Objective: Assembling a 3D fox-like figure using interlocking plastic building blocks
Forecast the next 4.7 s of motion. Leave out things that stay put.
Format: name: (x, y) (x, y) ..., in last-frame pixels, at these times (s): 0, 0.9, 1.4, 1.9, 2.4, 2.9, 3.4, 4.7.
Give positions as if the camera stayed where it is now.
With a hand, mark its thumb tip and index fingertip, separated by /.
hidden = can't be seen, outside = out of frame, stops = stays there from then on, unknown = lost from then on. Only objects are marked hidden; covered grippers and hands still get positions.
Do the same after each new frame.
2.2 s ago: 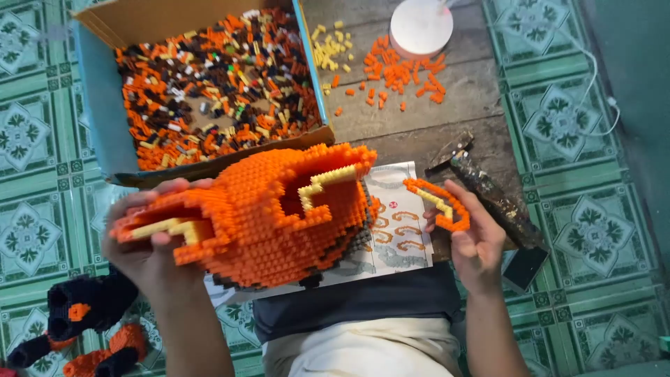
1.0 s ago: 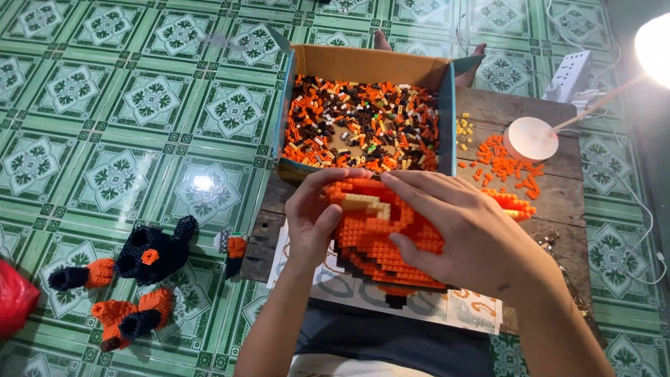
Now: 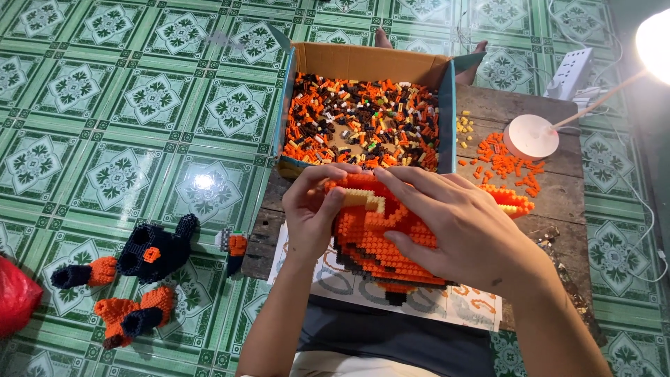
left hand: (338, 188)/(344, 177) (376, 196)/(374, 175) (383, 210)/(340, 149) (386, 207)/(355, 174) (396, 207)/(343, 163) (373, 190)/(349, 169) (342, 181)/(370, 173) (332, 181)/(361, 181)

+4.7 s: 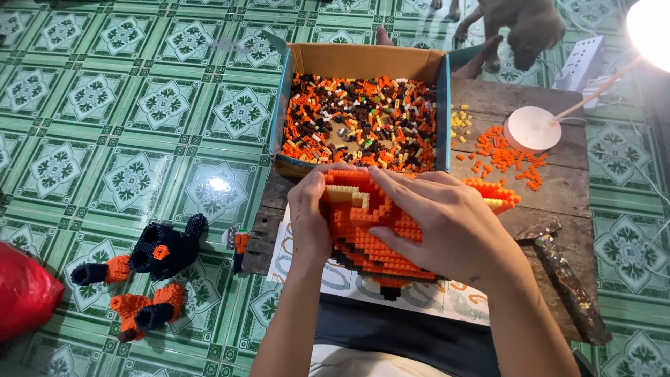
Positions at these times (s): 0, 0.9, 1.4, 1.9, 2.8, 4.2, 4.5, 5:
left hand: (321, 177)/(350, 177) (297, 175)/(347, 174) (319, 179)/(354, 172) (347, 168)/(371, 173) (343, 161)/(369, 177) (365, 193)/(331, 151) (364, 201)/(368, 196) (388, 205)/(365, 216)
right hand: (372, 230)/(370, 170) (372, 230)/(369, 170) (373, 230)/(368, 167) (371, 229)/(369, 171) (372, 221)/(372, 179) (374, 221)/(380, 200) (369, 225)/(383, 194) (375, 233)/(392, 200)

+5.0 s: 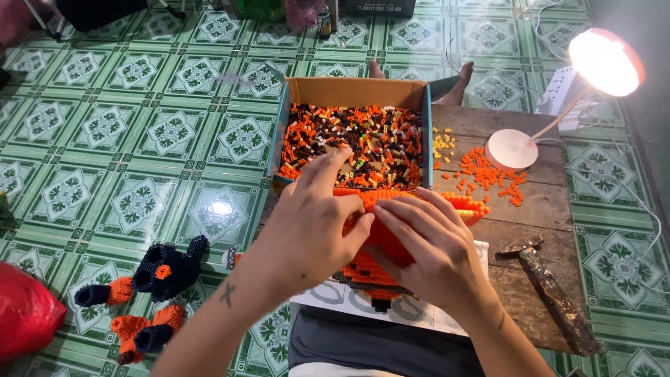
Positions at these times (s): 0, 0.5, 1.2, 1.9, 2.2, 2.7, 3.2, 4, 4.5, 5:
left hand: (372, 217)/(353, 229) (366, 223)/(359, 231) (346, 219)/(331, 234) (363, 214)/(326, 217) (371, 212)/(326, 216) (381, 212)/(365, 208) (380, 220)/(364, 206) (381, 221)/(367, 207) (356, 200)/(355, 178) (361, 244)/(338, 247)
right hand: (361, 244)/(374, 212) (367, 247)/(376, 219) (366, 241)/(376, 220) (364, 240)/(376, 218) (366, 241)/(375, 217) (366, 241)/(378, 219) (367, 241)/(379, 218) (368, 242)/(379, 220) (369, 252)/(381, 216) (391, 247)/(386, 223)

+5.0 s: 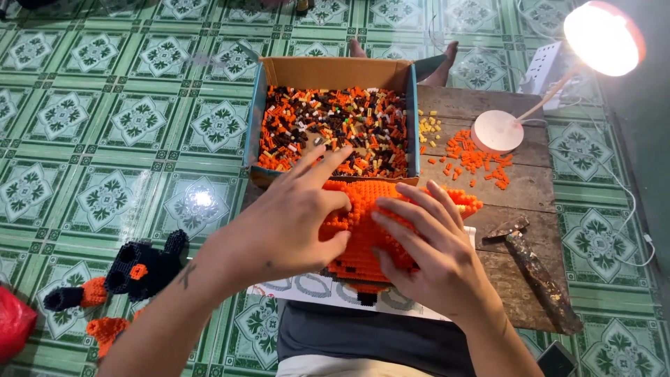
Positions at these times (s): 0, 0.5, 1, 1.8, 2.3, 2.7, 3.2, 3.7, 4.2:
orange block fox head: (371, 235) (375, 236) (377, 236) (378, 237) (373, 234) (375, 237) (384, 230) (384, 227) (384, 249)
worn metal hammer: (534, 272) (534, 272) (534, 272) (534, 272) (534, 272) (530, 262) (584, 272) (525, 263) (517, 251)
left hand: (349, 239)/(324, 244) (338, 230)/(311, 233) (345, 236)/(316, 244) (354, 200)/(298, 205) (336, 243)/(308, 157) (344, 239)/(322, 186) (363, 232)/(329, 184) (357, 223)/(330, 171) (344, 277)/(331, 210)
right hand: (380, 242)/(375, 217) (363, 250)/(370, 214) (363, 250)/(370, 216) (365, 249)/(372, 215) (513, 287)/(534, 253) (547, 291)/(549, 247) (591, 314)/(607, 262) (540, 296)/(534, 258) (508, 296)/(516, 263)

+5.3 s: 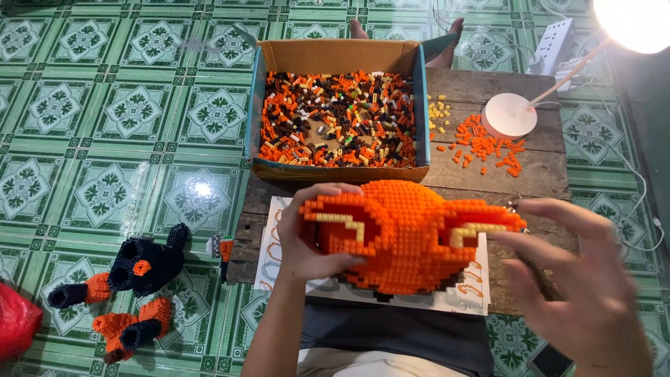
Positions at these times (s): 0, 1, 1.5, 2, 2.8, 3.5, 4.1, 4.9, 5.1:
orange block fox head: (396, 237) (382, 227) (384, 226) (383, 225) (381, 226) (393, 225) (392, 226) (390, 233) (390, 233)
left hand: (358, 261)/(336, 192) (359, 232)/(332, 171) (361, 230)/(325, 166) (360, 229)/(326, 169) (353, 229)/(326, 169) (353, 223)/(327, 177) (353, 217)/(324, 169) (363, 221)/(341, 156) (360, 222)/(342, 157)
right hand: (514, 257)/(501, 231) (408, 211)/(400, 232) (361, 226)/(386, 235) (374, 229)/(380, 225) (406, 220)/(378, 198) (447, 233)/(418, 166) (449, 231)/(420, 170) (446, 235)/(421, 170) (444, 236)/(425, 173)

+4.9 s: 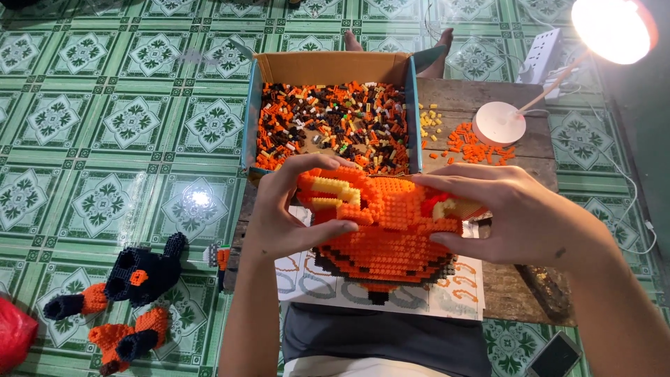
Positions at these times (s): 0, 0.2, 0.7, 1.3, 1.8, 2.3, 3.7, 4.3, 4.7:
orange block fox head: (381, 239) (381, 239) (386, 243) (409, 246) stops
orange block section with two fox ears: (387, 203) (387, 203) (391, 201) (419, 185) (427, 205) (441, 248) (468, 289) (464, 286) (446, 271)
left hand: (355, 228)/(332, 165) (352, 228)/(333, 166) (356, 214)/(344, 169) (346, 188)/(337, 171) (355, 219)/(348, 190) (382, 250)/(380, 223) (442, 308)/(448, 278) (448, 305)/(432, 271) (448, 292)/(444, 253)
right hand: (436, 241)/(411, 178) (434, 242)/(415, 180) (440, 240)/(425, 185) (490, 216)/(481, 165) (481, 234)/(486, 199) (506, 272)/(501, 240) (522, 323)/(527, 288) (505, 290)/(505, 278) (453, 290)/(467, 279)

